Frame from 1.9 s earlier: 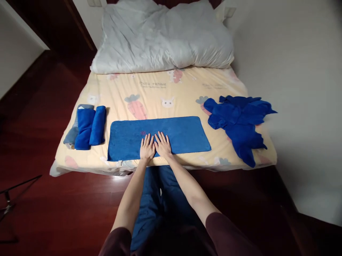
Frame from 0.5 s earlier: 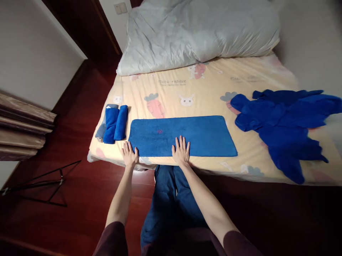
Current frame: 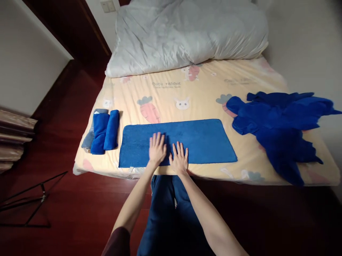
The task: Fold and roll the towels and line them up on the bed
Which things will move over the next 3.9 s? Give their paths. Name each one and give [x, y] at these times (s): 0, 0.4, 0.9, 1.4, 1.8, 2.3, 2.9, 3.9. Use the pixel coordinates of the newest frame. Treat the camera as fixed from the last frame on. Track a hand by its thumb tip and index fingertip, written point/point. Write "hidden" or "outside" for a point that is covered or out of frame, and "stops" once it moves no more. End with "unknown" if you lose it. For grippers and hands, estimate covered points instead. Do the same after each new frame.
left hand: [164, 146]/[162, 136] [176, 137]/[176, 129] [135, 132]/[132, 125] [146, 154]/[144, 144] stops
right hand: [171, 154]/[173, 144] [171, 155]/[173, 147] [171, 154]/[173, 145] [171, 153]/[173, 143] [169, 152]/[171, 142] [180, 132]/[180, 124] [210, 122]/[216, 115] [214, 152]/[221, 145]

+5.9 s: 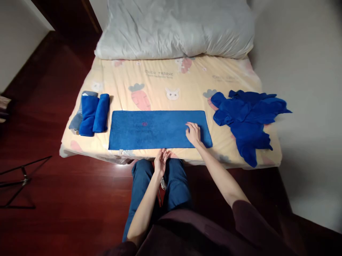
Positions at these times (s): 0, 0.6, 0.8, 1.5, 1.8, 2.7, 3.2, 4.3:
blue towel with small red mark: [160, 129] [160, 130] [159, 130] [159, 130] [159, 129] [164, 123] [177, 146] [181, 122]
left hand: [161, 152]/[162, 150] [161, 148]/[163, 146] [160, 147]/[162, 145] [159, 147]/[161, 144] [157, 148]/[160, 146] [128, 126]/[134, 132] [100, 102]/[88, 95] [135, 98]/[126, 86]
right hand: [188, 129]/[186, 124] [158, 112]/[158, 110] [158, 112]/[158, 110] [155, 114]/[157, 110] [154, 110]/[155, 106] [177, 71]/[184, 73] [273, 128]/[271, 105] [248, 101]/[254, 94]

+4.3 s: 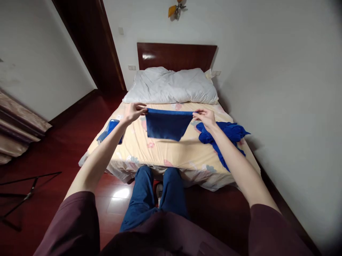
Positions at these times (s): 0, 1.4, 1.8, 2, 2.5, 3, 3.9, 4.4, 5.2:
blue towel with small red mark: [168, 124] [165, 143] [164, 144] [165, 145] [165, 144] [165, 143] [164, 140] stops
left hand: [150, 110]/[147, 108] [152, 148]/[148, 148] [154, 131]/[152, 131] [154, 130]/[154, 129] [152, 127]/[152, 128] [153, 129]/[153, 128] [161, 128]/[158, 124] [158, 145]/[157, 140] unknown
right hand: [190, 114]/[196, 112] [179, 148]/[180, 149] [175, 133]/[176, 135] [175, 130]/[176, 132] [175, 127]/[175, 129] [174, 129]/[175, 128] [170, 130]/[172, 125] [169, 144]/[170, 139] [177, 171]/[175, 165]

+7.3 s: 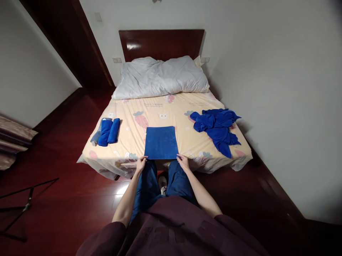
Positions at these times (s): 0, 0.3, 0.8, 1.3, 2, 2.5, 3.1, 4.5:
left hand: [147, 158]/[147, 157] [148, 159]/[148, 156] [148, 154]/[150, 152] [148, 147]/[148, 148] [148, 146]/[148, 148] [148, 145]/[148, 148] [146, 146]/[147, 144] [148, 155]/[148, 147]
right hand: [176, 157]/[176, 156] [177, 158]/[176, 156] [177, 154]/[174, 152] [175, 145]/[179, 149] [178, 144]/[178, 146] [178, 143]/[179, 146] [179, 144]/[179, 145] [177, 149]/[177, 145]

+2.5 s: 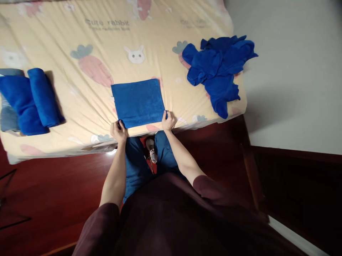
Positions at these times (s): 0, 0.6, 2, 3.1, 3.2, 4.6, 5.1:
left hand: [119, 121]/[121, 124] [116, 122]/[116, 119] [123, 137]/[120, 125] [117, 128]/[117, 119] [119, 128]/[118, 119] [117, 126]/[116, 121] [114, 123]/[116, 124]
right hand: [164, 110]/[165, 112] [165, 111]/[165, 111] [165, 121]/[164, 115] [162, 117]/[160, 110] [163, 117]/[161, 110] [164, 115]/[163, 113] [163, 113]/[163, 114]

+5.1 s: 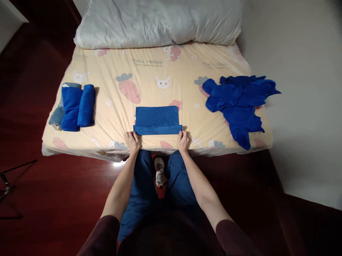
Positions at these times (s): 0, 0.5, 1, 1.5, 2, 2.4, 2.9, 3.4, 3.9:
left hand: [134, 132]/[135, 134] [134, 134]/[136, 136] [136, 134]/[136, 136] [136, 135]/[135, 131] [138, 135]/[139, 129] [144, 137]/[140, 127] [138, 136]/[139, 127] [137, 135]/[139, 127] [136, 131]/[135, 128]
right hand: [181, 131]/[180, 133] [181, 130]/[179, 134] [180, 130]/[179, 135] [179, 130]/[180, 131] [180, 132]/[178, 126] [177, 136]/[178, 126] [179, 134]/[178, 125] [180, 134]/[176, 127] [180, 131]/[180, 127]

